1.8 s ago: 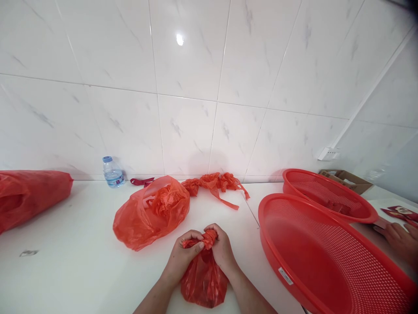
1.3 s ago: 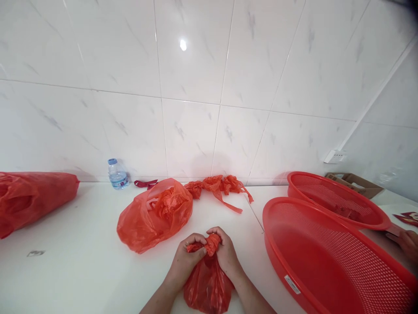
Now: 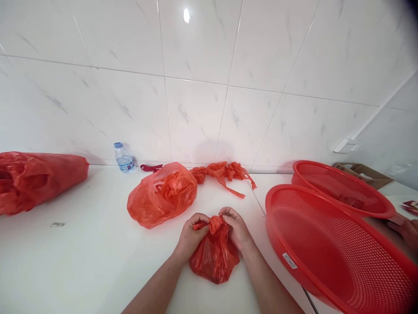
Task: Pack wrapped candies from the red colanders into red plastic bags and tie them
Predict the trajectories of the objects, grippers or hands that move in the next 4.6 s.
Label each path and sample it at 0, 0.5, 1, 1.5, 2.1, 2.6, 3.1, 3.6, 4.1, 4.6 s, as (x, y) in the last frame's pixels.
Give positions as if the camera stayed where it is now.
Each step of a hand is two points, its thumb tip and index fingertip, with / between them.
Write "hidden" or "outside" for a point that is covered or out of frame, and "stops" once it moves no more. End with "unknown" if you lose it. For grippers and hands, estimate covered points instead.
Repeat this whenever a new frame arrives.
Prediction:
small knotted red plastic bag of candies: (215, 251) (218, 229) (219, 230) (219, 230) (220, 232) (221, 239) (224, 232) (230, 236) (227, 235) (224, 238)
left hand: (210, 226)/(210, 224) (185, 210)/(193, 209) (201, 216)/(194, 204) (202, 216)/(199, 212) (204, 218)/(208, 216) (204, 225)/(208, 223) (206, 225)/(206, 227) (215, 242)/(212, 244) (208, 230)/(207, 221) (205, 227)/(210, 216)
right hand: (224, 217)/(223, 214) (243, 207)/(248, 207) (249, 203)/(243, 201) (240, 207)/(238, 201) (228, 209)/(226, 215) (232, 213)/(233, 206) (241, 206)/(242, 207) (245, 204)/(247, 205) (246, 203)/(245, 203) (241, 206)/(239, 204)

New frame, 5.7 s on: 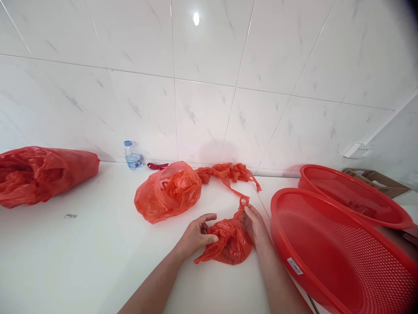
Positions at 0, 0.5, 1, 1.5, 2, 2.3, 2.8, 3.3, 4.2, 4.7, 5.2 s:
small knotted red plastic bag of candies: (230, 241) (180, 274) (60, 253) (44, 259) stops
red plastic bag stuffed with spare bags: (168, 192) (168, 192) (168, 192) (168, 192) (168, 192) (168, 192) (168, 186) (163, 182) (169, 181) (167, 178) (165, 179)
left hand: (216, 239)/(215, 217) (166, 259)/(165, 264) (54, 258)/(44, 244) (160, 225)/(163, 212) (187, 224)/(188, 207) (195, 222)/(198, 206) (191, 215)/(191, 201) (178, 200)/(170, 189) (166, 194)/(148, 186) (165, 198)/(150, 187) (162, 205)/(154, 187)
right hand: (245, 207)/(243, 205) (248, 205)/(244, 203) (247, 206)/(242, 204) (246, 206)/(241, 204) (235, 209)/(234, 208) (201, 214)/(196, 216) (208, 191)/(205, 187) (223, 185)/(226, 175) (202, 186)/(197, 177) (198, 183)/(198, 182) (177, 185)/(172, 171)

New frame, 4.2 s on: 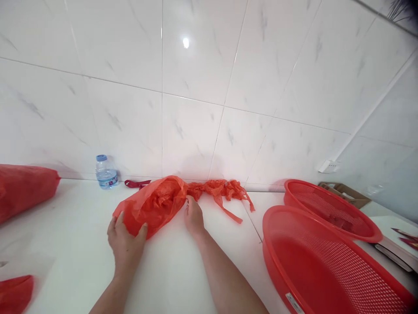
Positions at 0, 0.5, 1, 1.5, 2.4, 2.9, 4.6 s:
red plastic bag stuffed with spare bags: (150, 208) (151, 205) (149, 205) (150, 203) (150, 202) (150, 202) (159, 213)
left hand: (145, 221)/(123, 212) (144, 225)/(126, 212) (140, 234)/(131, 212) (157, 228)/(137, 208) (158, 226)/(134, 208) (156, 226)/(136, 207) (157, 245)/(155, 228)
right hand: (189, 207)/(185, 196) (185, 204)/(185, 203) (161, 207)/(155, 191) (168, 209)/(167, 197) (166, 212)/(169, 196) (159, 214)/(166, 199) unknown

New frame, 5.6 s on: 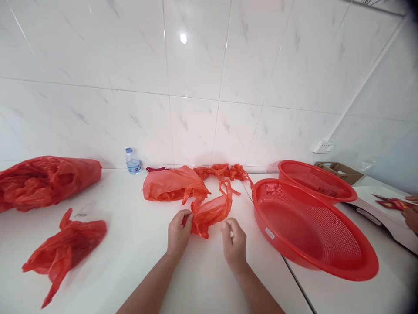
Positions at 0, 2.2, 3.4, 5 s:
thin red plastic bag with loop handles: (210, 212) (219, 251) (225, 228) (225, 228)
left hand: (192, 215)/(193, 216) (204, 260)/(211, 236) (203, 213)/(208, 207) unknown

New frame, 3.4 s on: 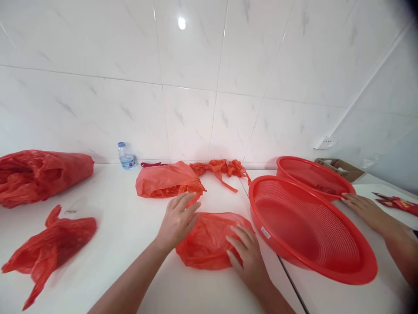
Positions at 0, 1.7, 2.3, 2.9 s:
thin red plastic bag with loop handles: (212, 241) (212, 241) (218, 225) (210, 226)
right hand: (233, 252)/(227, 239) (227, 268)/(223, 247) (212, 238)/(213, 212) (224, 240)/(218, 234)

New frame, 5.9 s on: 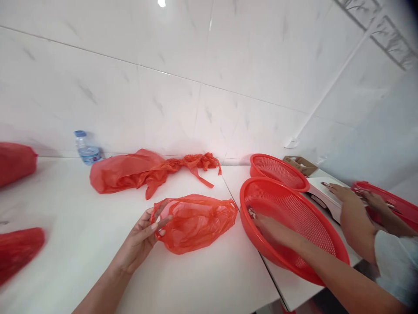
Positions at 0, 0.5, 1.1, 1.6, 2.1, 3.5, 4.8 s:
thin red plastic bag with loop handles: (195, 223) (193, 222) (186, 226) (192, 219) (190, 219) (191, 219) (181, 241)
handful of dark red wrapped candies: hidden (262, 206) (187, 216) (187, 216) (187, 216) (187, 216) hidden
red and white wrapped candies: (252, 213) (252, 213) (252, 213) (259, 208) (266, 203) (206, 208) hidden
left hand: (159, 221)/(159, 212) (158, 223)/(159, 212) (160, 222)/(160, 212) (160, 223)/(159, 214) (157, 224)/(157, 213) (158, 217)/(157, 205) (152, 261)/(157, 217)

